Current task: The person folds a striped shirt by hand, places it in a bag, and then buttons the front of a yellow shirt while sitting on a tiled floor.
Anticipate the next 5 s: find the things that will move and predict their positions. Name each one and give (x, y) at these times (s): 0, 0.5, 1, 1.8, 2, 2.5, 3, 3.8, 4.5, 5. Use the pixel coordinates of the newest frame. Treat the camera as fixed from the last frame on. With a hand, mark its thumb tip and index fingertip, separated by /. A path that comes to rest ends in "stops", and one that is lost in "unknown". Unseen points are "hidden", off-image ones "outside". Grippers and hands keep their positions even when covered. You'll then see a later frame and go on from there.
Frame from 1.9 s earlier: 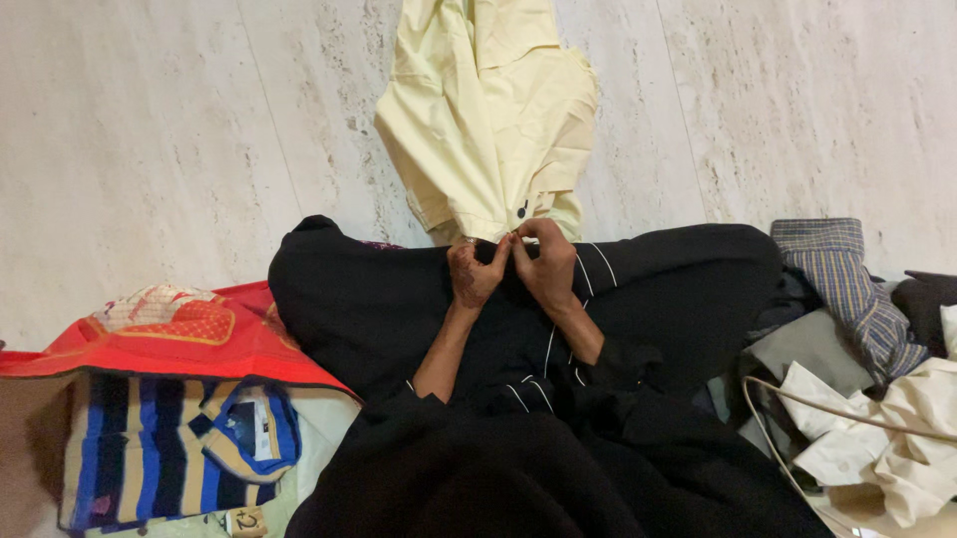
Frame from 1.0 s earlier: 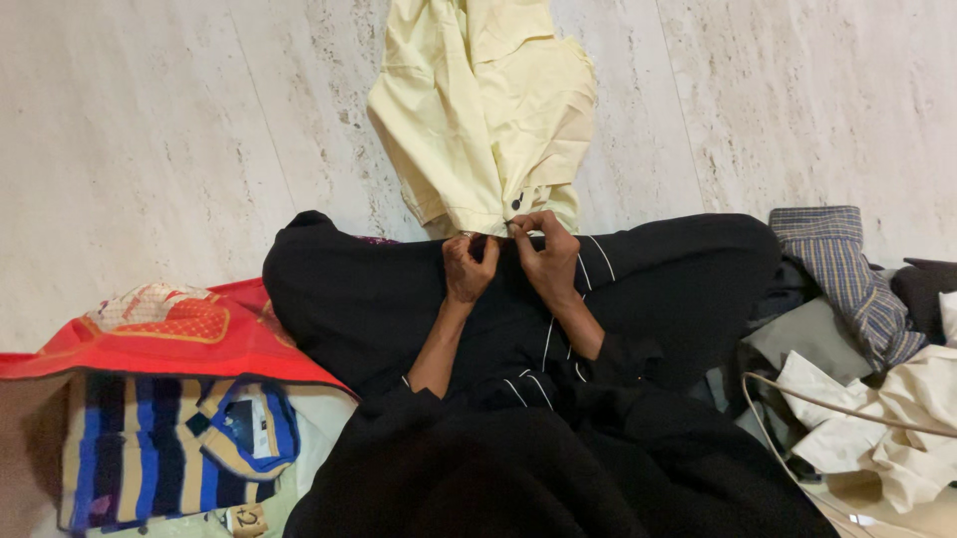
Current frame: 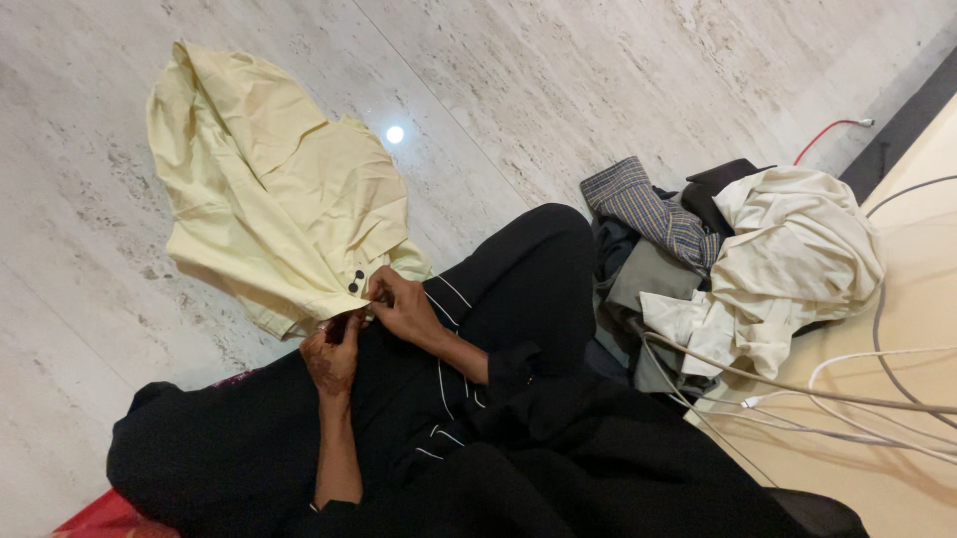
pale yellow button-up shirt: (281, 187) (292, 215) (302, 223) (280, 200) (279, 201) (294, 220) stops
left hand: (356, 317)/(349, 312) (340, 319)/(329, 305) (300, 321)/(299, 314) (339, 295)/(335, 299) (339, 302)/(333, 307) (344, 304)/(345, 319) (350, 311)/(350, 320) (359, 307)/(354, 311) (351, 304)/(346, 309) (356, 308)/(359, 306)
right hand: (369, 304)/(367, 294) (386, 290)/(375, 283) (396, 256)/(398, 261) (351, 296)/(342, 284) (351, 288)/(337, 272) (355, 298)/(358, 284) (360, 298)/(353, 290) (371, 304)/(362, 294) (359, 309)/(356, 299) (366, 300)/(363, 295)

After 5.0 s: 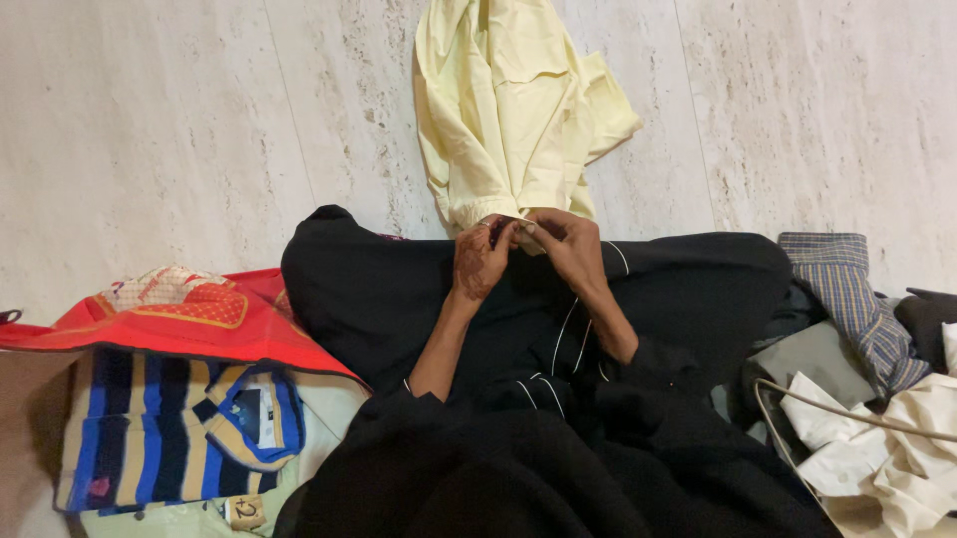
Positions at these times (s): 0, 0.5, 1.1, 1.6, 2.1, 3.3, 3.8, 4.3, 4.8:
pale yellow button-up shirt: (511, 112) (510, 110) (509, 100) (528, 76) (552, 64) (587, 52) (378, 11) (581, 115) (588, 115)
left hand: (515, 226)/(517, 226) (520, 230)/(514, 226) (507, 216)/(508, 214) (509, 202)/(505, 189) (489, 209)/(443, 180) (464, 166)/(414, 104) (415, 195)/(382, 187) (423, 216)/(433, 195) (574, 219)/(580, 206)
right hand: (529, 224)/(528, 218) (525, 222)/(529, 217) (526, 210)/(524, 211) (557, 169)/(555, 149) outside (500, 96)/(506, 94) outside outside (669, 263)/(713, 122)

